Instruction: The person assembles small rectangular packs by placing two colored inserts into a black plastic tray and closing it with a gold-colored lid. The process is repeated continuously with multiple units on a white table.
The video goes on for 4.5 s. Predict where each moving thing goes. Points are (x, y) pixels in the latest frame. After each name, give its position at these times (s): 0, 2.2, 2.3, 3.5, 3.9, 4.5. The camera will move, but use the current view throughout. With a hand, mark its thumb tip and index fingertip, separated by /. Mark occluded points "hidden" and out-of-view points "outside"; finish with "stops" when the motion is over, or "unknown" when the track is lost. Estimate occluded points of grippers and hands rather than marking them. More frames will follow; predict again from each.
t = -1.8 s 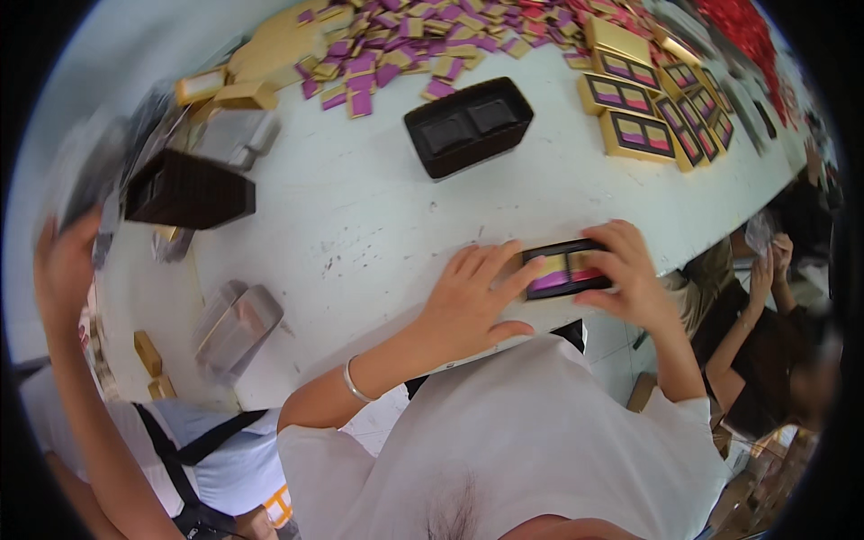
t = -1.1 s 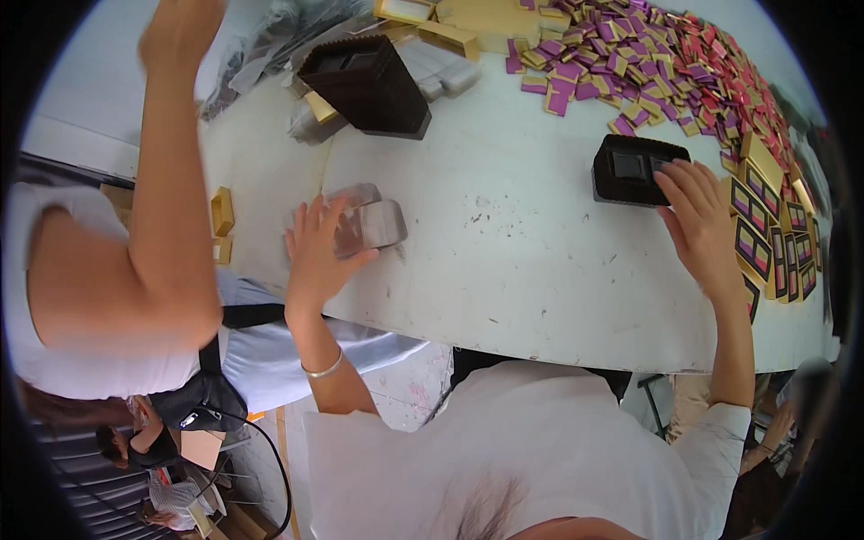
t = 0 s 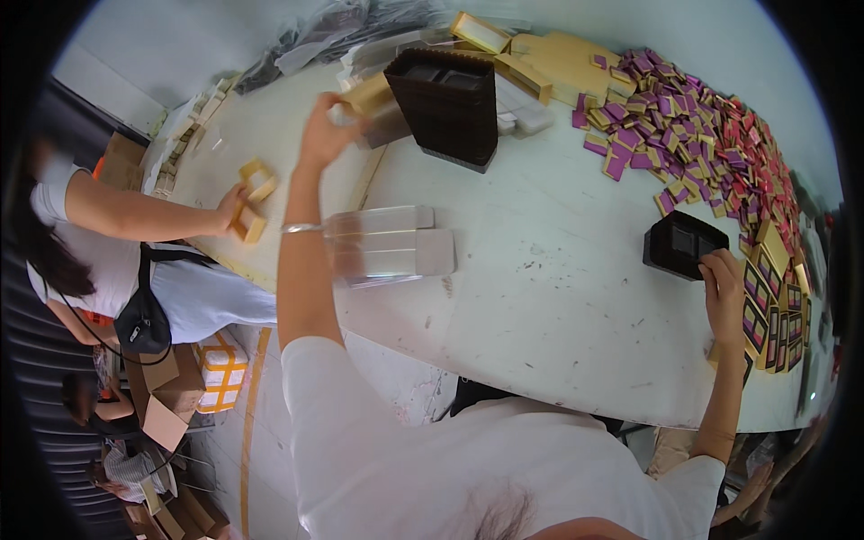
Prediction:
gold cardboard box: (367, 97) (598, 327) (599, 330) (592, 322) (608, 313) (623, 316)
black plastic tray: (694, 242) (610, 322) (611, 326) (604, 319) (617, 310) (632, 311)
purple and gold insert: hidden hidden hidden hidden (659, 166) (625, 319)
left hand: (360, 123)/(338, 97) (578, 347)/(621, 296) (579, 348)/(620, 296) (563, 338)/(593, 301) (586, 334)/(595, 305) (603, 352)/(607, 305)
right hand: (704, 265)/(707, 261) (627, 360)/(626, 335) (630, 360)/(627, 336) (718, 195)/(719, 185) (661, 193)/(663, 178) (612, 339)/(630, 326)

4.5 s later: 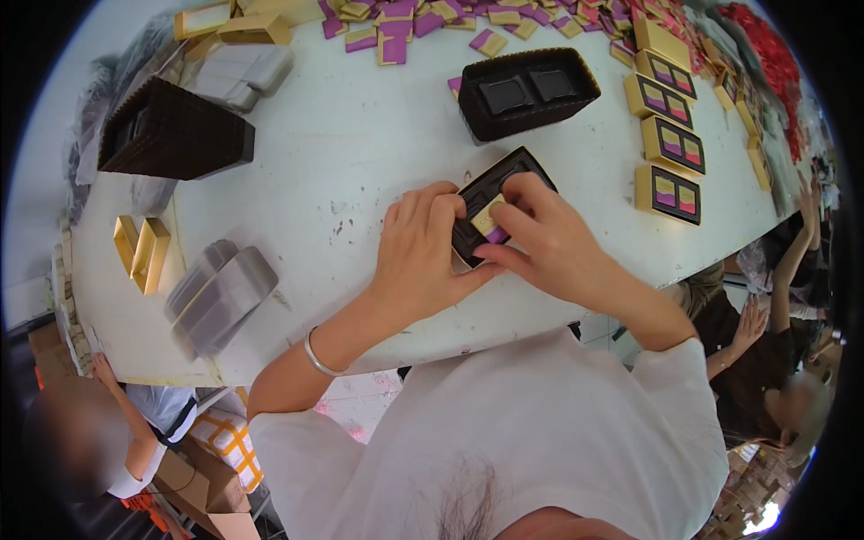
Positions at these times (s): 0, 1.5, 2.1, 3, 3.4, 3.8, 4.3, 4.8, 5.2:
gold cardboard box: (497, 209) (499, 207) (508, 209) (508, 211) (507, 216) (539, 251) (666, 165) (687, 171) (687, 171)
black plastic tray: (497, 207) (495, 208) (502, 211) (504, 210) (503, 215) (532, 250) (670, 161) (682, 161) (682, 161)
purple and gold insert: (491, 221) (468, 222) (470, 221) (471, 217) (474, 221) (506, 257) (663, 151) hidden hidden
pink and gold insert: hidden hidden (578, 1) (524, 205) (524, 212) (553, 242) hidden hidden hidden
gold cardboard box: (150, 255) (150, 255) (150, 255) (150, 255) (150, 255) (150, 255) (150, 255) (122, 261) (495, 262)
left hand: (492, 265)/(460, 216) (477, 249)/(475, 189) (476, 256)/(463, 224) (476, 251)/(462, 221) (477, 256)/(465, 225) (502, 304)/(503, 263) (135, 227)/(118, 225) (137, 296)/(137, 279) (497, 300)/(495, 283)
right hand: (488, 252)/(501, 228) (572, 153)/(574, 131) (575, 20)/(583, 19) (536, 198)/(533, 187) (522, 221)/(525, 208) (550, 281)/(561, 245) (676, 188)/(689, 164) (625, 208)/(641, 158) (577, 34)/(571, 25)

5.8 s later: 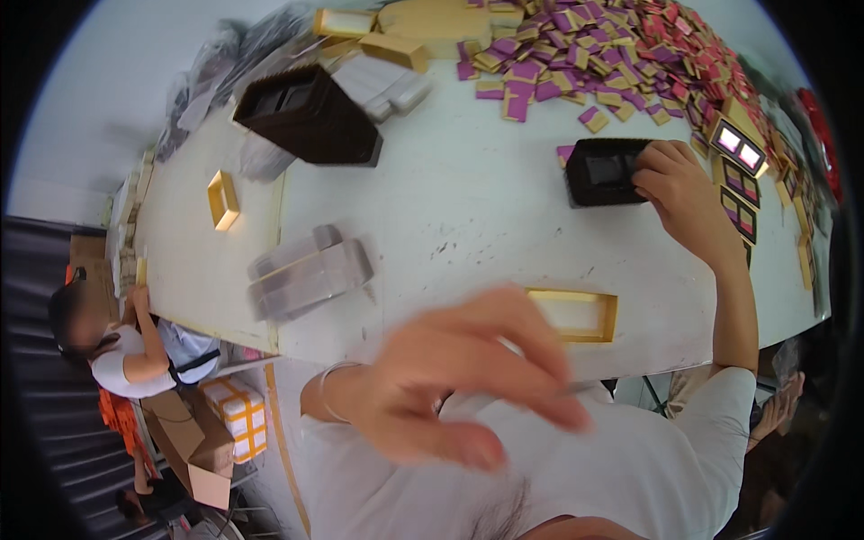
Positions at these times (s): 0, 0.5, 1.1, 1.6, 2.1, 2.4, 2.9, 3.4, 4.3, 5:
gold cardboard box: (567, 316) (567, 316) (567, 316) (561, 305) (546, 302) (548, 295) (576, 273) (595, 268) stops
black plastic tray: (621, 169) (609, 167) (618, 284) (565, 305) (547, 300) (549, 293) (577, 270) (596, 265) stops
purple and gold insert: hidden hidden hidden hidden hidden hidden (556, 81) (597, 275) (572, 280) (571, 271)
left hand: (485, 487)/(534, 429) outside (533, 508)/(577, 416) (525, 332)/(541, 263) (523, 331)/(545, 263) (532, 326)/(542, 260) (546, 306)/(552, 240) (566, 302)/(571, 242) (562, 301)/(579, 253) (558, 298)/(576, 260)
right hand: (638, 195)/(643, 186) (631, 193)/(637, 186) (650, 270)/(637, 256) (592, 294)/(595, 259) (594, 333)/(585, 310) (642, 270)/(642, 252) (558, 87)/(556, 80) (607, 302)/(609, 287) (592, 281)/(587, 276) (705, 106)/(700, 96)

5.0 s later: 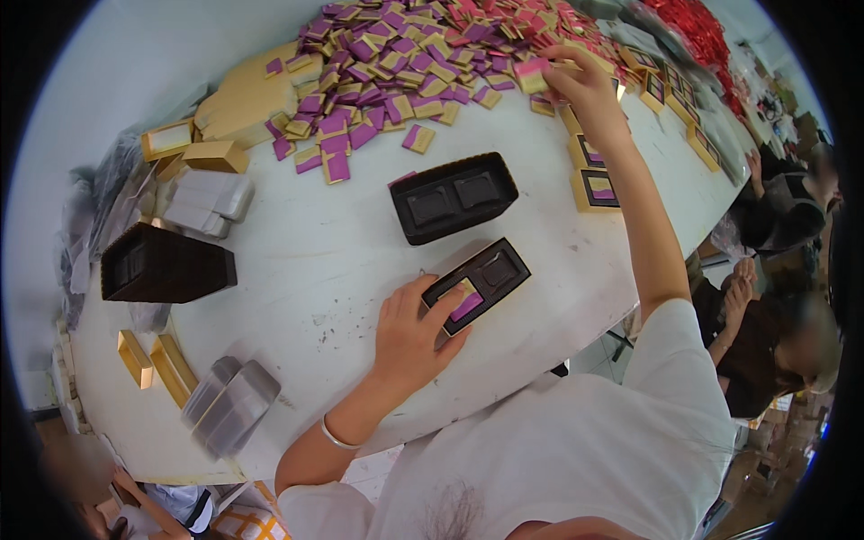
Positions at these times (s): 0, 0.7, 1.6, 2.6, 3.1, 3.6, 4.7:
gold cardboard box: (477, 288) (479, 290) (487, 304) (578, 154) (604, 101) stops
black plastic tray: (477, 285) (479, 288) (486, 301) hidden hidden hidden hidden
pink and gold insert: (533, 76) (507, 282) (505, 293) hidden hidden hidden hidden
gold cardboard box: (174, 369) (174, 369) (174, 369) (168, 338) (466, 320) (477, 300) (538, 277)
purple and gold insert: hidden hidden hidden hidden hidden (394, 104) (594, 232)
left hand: (460, 327)/(460, 288) (458, 324)/(463, 286) (462, 334)/(469, 299) (182, 357)/(154, 350) (450, 354)/(454, 298) (455, 338)/(448, 277) (435, 229)/(430, 206)
right hand: (547, 70)/(539, 61) (514, 286)/(498, 280) (506, 323)/(506, 297) (664, 176)/(667, 159) (501, 124)/(501, 118) (420, 138)/(419, 133) (596, 236)/(602, 229)

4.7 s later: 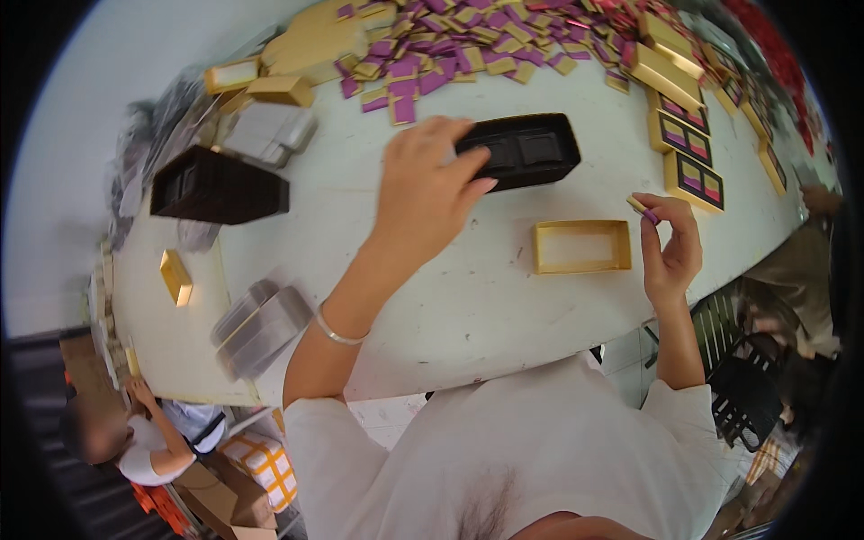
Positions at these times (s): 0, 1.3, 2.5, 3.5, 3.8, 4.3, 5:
gold cardboard box: (582, 246) (570, 246) (536, 252) (560, 242) stops
black plastic tray: (516, 148) (571, 242) (538, 249) (561, 240) stops
purple and gold insert: (644, 209) (593, 213) (568, 231) (577, 244) (566, 227) (556, 243) (548, 244)
left hand: (484, 179)/(480, 156) (550, 276)/(554, 208) (518, 279)/(534, 210) (533, 276)/(533, 192) (536, 271)/(541, 198) (540, 275)/(543, 210) (535, 276)/(544, 240)
right hand: (646, 215)/(652, 208) (577, 274)/(583, 242) (572, 268)/(571, 260) (570, 253)/(565, 230) (571, 244)/(568, 224) (570, 273)/(564, 256) (606, 57)/(605, 51)

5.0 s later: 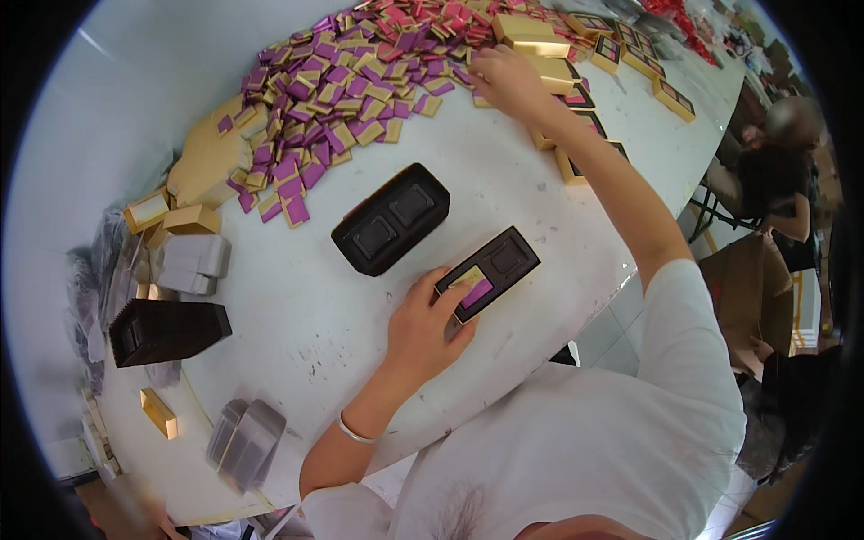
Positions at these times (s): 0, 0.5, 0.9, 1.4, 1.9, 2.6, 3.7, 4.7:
gold cardboard box: (487, 277) (491, 275) (486, 274) (487, 279) (482, 277) (483, 279) (558, 247) (517, 127)
black plastic tray: (487, 274) (491, 272) (486, 272) (487, 276) (482, 275) (483, 277) (561, 244) (522, 120)
purple and gold insert: (471, 286) (475, 286) (471, 283) (472, 287) (473, 289) (473, 290) (541, 251) hidden
pink and gold insert: hidden (482, 33) (533, 239) (522, 240) (516, 258) (509, 264) (575, 237) hidden
left hand: (470, 319)/(465, 286) (475, 319)/(469, 287) (471, 317)/(465, 283) (471, 317)/(463, 284) (474, 319)/(466, 286) (475, 321)/(468, 288) (483, 337)/(481, 307) (152, 381)/(140, 379)
right hand: (474, 80)/(473, 74) (488, 53)/(486, 45) (546, 244)/(543, 236) (526, 242)/(520, 219) (521, 284)/(521, 263) (510, 289)/(519, 259) (570, 270)/(573, 235) (536, 124)/(536, 114)

